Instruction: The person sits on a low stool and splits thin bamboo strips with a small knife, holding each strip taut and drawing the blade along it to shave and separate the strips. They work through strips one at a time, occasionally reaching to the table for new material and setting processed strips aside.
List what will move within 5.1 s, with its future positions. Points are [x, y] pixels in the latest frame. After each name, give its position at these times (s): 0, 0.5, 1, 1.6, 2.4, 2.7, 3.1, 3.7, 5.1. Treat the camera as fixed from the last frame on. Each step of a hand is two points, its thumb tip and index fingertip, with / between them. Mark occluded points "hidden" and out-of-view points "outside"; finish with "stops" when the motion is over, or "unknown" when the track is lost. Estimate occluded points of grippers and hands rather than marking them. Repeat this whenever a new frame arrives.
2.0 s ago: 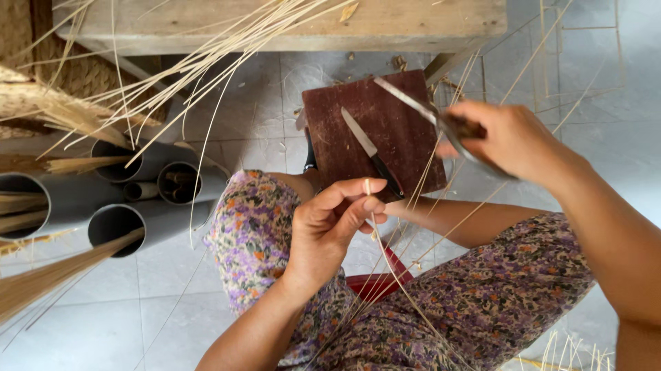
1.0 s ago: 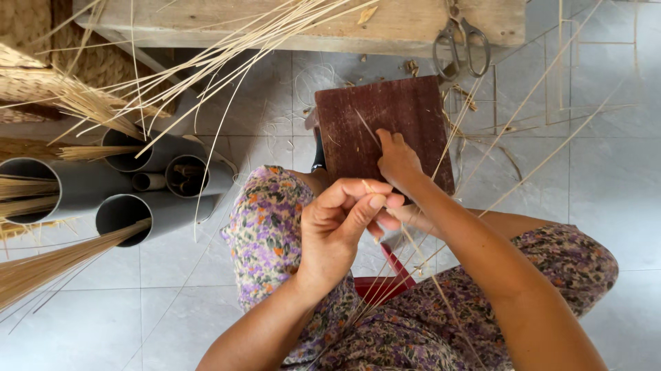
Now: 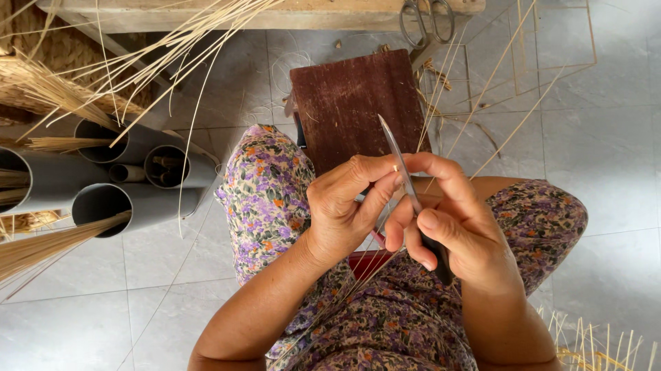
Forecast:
small black-handled knife: [413, 198] [405, 195] [405, 198] [402, 192] [408, 193] [397, 189] [389, 187] [404, 196] [440, 210]
thin bamboo strip: [397, 171] [392, 172] [393, 174] [392, 168] [390, 162] [388, 177] [389, 178] [392, 178] [423, 257]
left hand: [398, 174]/[400, 161] [393, 172]/[392, 160] [387, 174]/[391, 155] [389, 172]/[386, 155] [393, 171]/[392, 159] [376, 164]/[380, 157] [373, 162]/[370, 161] [386, 168]/[382, 165] [405, 185]/[407, 177]
right hand: [430, 209]/[406, 159] [424, 207]/[399, 158] [424, 206]/[401, 165] [416, 202]/[397, 161] [432, 194]/[406, 167] [414, 194]/[393, 164] [403, 198]/[387, 158] [418, 200]/[397, 161] [458, 213]/[421, 174]

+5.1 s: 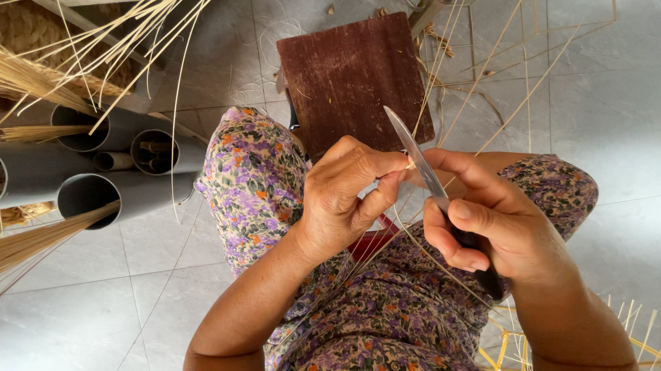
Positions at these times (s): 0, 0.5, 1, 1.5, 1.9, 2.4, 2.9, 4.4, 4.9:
small black-handled knife: [442, 200] [442, 201] [435, 197] [427, 196] [420, 191] [426, 184] [420, 183] [460, 219] [452, 276]
thin bamboo strip: [423, 250] [425, 252] [421, 253] [410, 225] [406, 227] [413, 225] [409, 170] [380, 143] [436, 198]
left hand: [402, 172]/[405, 163] [404, 172]/[406, 160] [405, 175]/[402, 163] [401, 171]/[401, 165] [395, 170]/[400, 161] [399, 171]/[404, 158] [403, 155]/[390, 139] [258, 101]/[271, 106] [254, 112]/[259, 118]
right hand: [462, 201]/[421, 158] [462, 199]/[420, 158] [456, 194]/[420, 163] [446, 194]/[410, 168] [437, 190]/[408, 163] [442, 182]/[416, 159] [432, 180]/[413, 157] [461, 229]/[473, 179] [449, 286]/[450, 221]

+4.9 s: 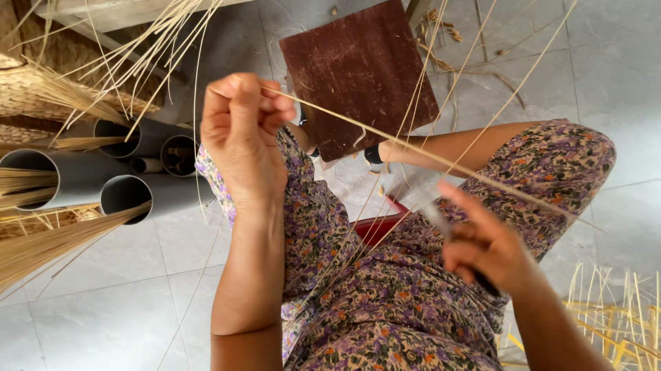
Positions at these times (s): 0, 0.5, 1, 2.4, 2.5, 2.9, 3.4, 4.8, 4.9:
small black-handled knife: [454, 239] [610, 140] [513, 231] [439, 240] [439, 241] [438, 239] [443, 214] [461, 176] [444, 195]
thin bamboo strip: [418, 149] [533, 134] [488, 119] [484, 149] [484, 149] [474, 151] [467, 150] [472, 157] [464, 154]
left hand: [240, 81]/[247, 87] [347, 210]/[358, 193] [404, 205]/[410, 203] [403, 232]/[417, 238] [404, 234]/[415, 239] [404, 242]/[409, 238] [393, 248]/[399, 246] [348, 272]/[353, 246] [363, 265]/[365, 229]
right hand: [452, 248]/[449, 185] [617, 154]/[611, 91] [507, 238]/[491, 207] [433, 245]/[423, 203] [434, 246]/[423, 207] [432, 239]/[423, 212] [439, 213]/[432, 201] [453, 184]/[453, 175] [431, 197]/[430, 188]

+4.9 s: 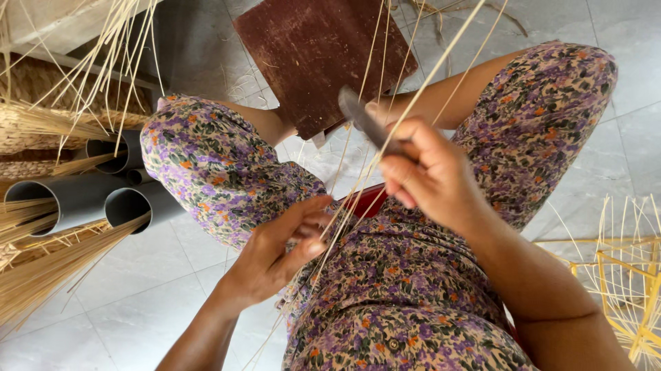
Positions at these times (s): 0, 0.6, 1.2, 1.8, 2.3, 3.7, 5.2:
small black-handled knife: [398, 155] [371, 171] [386, 150] [378, 155] [372, 154] [459, 82] [515, 95]
thin bamboo strip: [411, 105] [389, 90] [398, 96] [395, 83] [392, 78] [415, 86] [325, 159]
left hand: [321, 241]/[326, 204] [334, 196]/[342, 194] [334, 210]/[343, 204] [348, 196]/[349, 171] [339, 183]/[346, 174] [310, 196]/[314, 180] outside
right hand: [385, 159]/[383, 150] [358, 175]/[352, 159] [380, 152]/[369, 127] [361, 160]/[361, 144] [362, 158]/[360, 143] [449, 65]/[449, 51] [509, 70]/[513, 64]

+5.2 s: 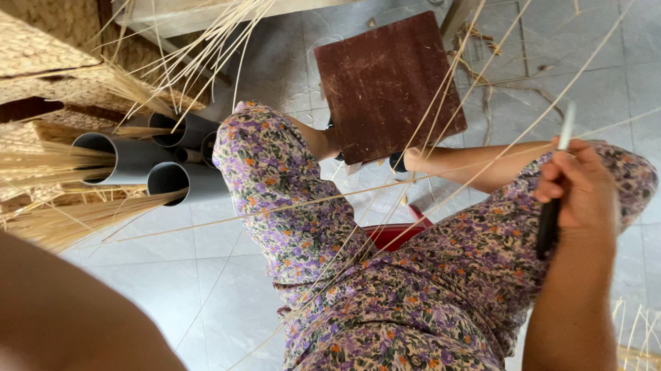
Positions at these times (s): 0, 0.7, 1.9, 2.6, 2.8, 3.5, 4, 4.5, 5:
small black-handled knife: [557, 177] hidden [528, 119] [480, 133] [492, 136] [567, 137] [524, 147] [525, 136] [533, 129]
thin bamboo strip: [382, 187] [344, 159] [515, 85] [500, 55] hidden hidden hidden hidden hidden
bunch of thin split bamboo strips: [429, 144] [429, 144] [429, 144] [454, 118] [469, 133] [517, 137] [485, 119] [493, 103] [480, 125]
left hand: [27, 32]/[51, 36] outside [248, 95]/[247, 88] [425, 239]/[397, 175] [417, 222]/[417, 201] [392, 223]/[406, 227] [386, 215]/[391, 217] [362, 208]/[368, 204] [276, 55]/[276, 41]
right hand: [556, 154]/[560, 150] [616, 119]/[615, 110] [514, 101]/[507, 91] [461, 126]/[456, 106] [476, 125]/[480, 102] [591, 98]/[589, 64] [535, 122]/[541, 109] [532, 111]/[548, 94] [543, 108]/[559, 89]

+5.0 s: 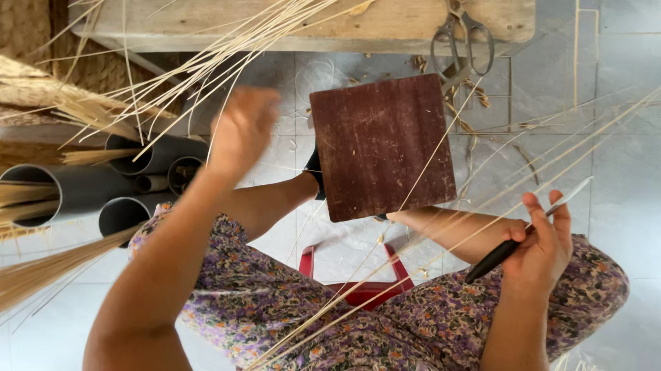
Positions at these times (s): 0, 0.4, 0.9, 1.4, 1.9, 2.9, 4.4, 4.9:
small black-handled knife: [528, 230] [511, 222] [518, 227] [523, 224] [522, 229] outside outside outside
bunch of thin split bamboo strips: [475, 211] [494, 206] [522, 202] [524, 204] [504, 229] [491, 310] stops
pale bamboo strip: hidden [272, 21] outside outside outside [534, 271] [528, 326] [492, 284]
left hand: [271, 114]/[273, 101] [290, 32]/[292, 26] outside outside outside [348, 363]/[362, 361] outside outside
right hand: [540, 213]/[557, 196] [521, 206]/[535, 188] [533, 207]/[543, 189] [533, 208]/[540, 189] [529, 216]/[539, 197] outside/[450, 324] outside/[486, 338] outside/[459, 354]

